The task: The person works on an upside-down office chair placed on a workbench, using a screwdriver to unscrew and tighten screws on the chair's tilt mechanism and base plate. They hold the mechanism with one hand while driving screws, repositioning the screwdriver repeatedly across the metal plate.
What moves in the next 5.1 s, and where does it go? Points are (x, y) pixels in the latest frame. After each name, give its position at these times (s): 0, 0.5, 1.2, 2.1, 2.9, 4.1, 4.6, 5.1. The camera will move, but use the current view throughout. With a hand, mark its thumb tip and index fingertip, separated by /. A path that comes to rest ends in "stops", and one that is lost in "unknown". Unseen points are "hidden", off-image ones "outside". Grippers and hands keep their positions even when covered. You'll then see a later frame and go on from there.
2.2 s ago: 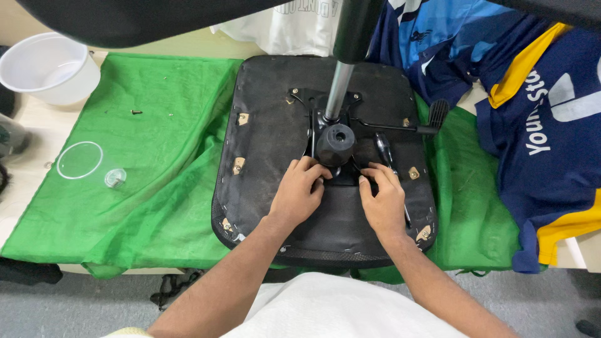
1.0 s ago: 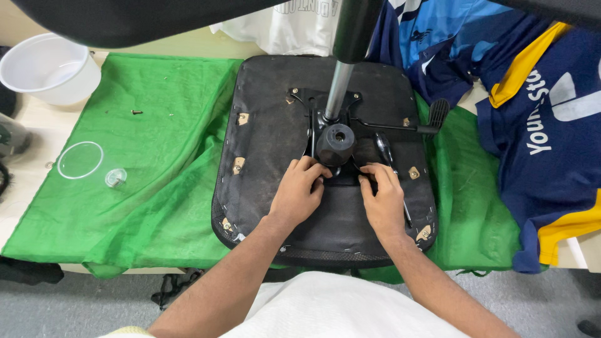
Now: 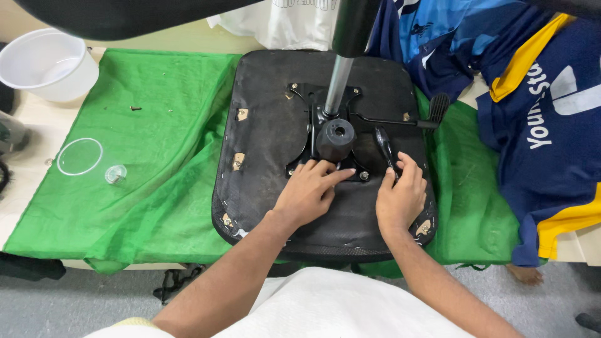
black-handled screwdriver: (392, 164) (392, 161) (413, 131) (395, 132) (396, 142) (394, 176) (379, 156) (390, 162)
left hand: (329, 191)/(351, 172) (362, 190)/(373, 175) (367, 180)/(363, 175) (364, 181)/(362, 175) (363, 181)/(363, 175) (362, 180)/(356, 176) (366, 179)/(363, 166) (362, 179)/(358, 174)
right hand: (388, 171)/(401, 154) (400, 161)/(398, 158) (397, 123)/(397, 124) (401, 124)/(413, 111) (404, 123)/(426, 104) (378, 152)/(394, 131) (367, 155)/(379, 133) (371, 170)/(364, 154)

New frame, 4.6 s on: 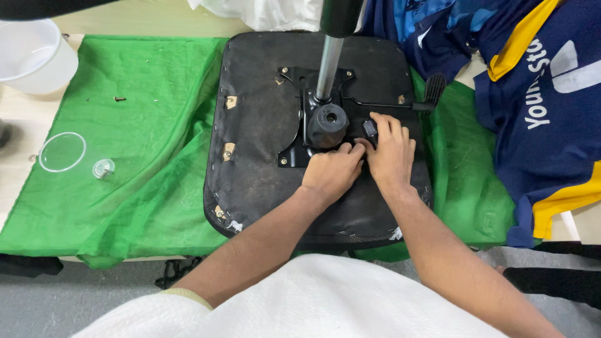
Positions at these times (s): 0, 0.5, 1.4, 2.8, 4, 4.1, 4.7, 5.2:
black-handled screwdriver: (374, 139) (385, 144) stops
right hand: (362, 138)/(373, 115) (366, 154)/(358, 137) stops

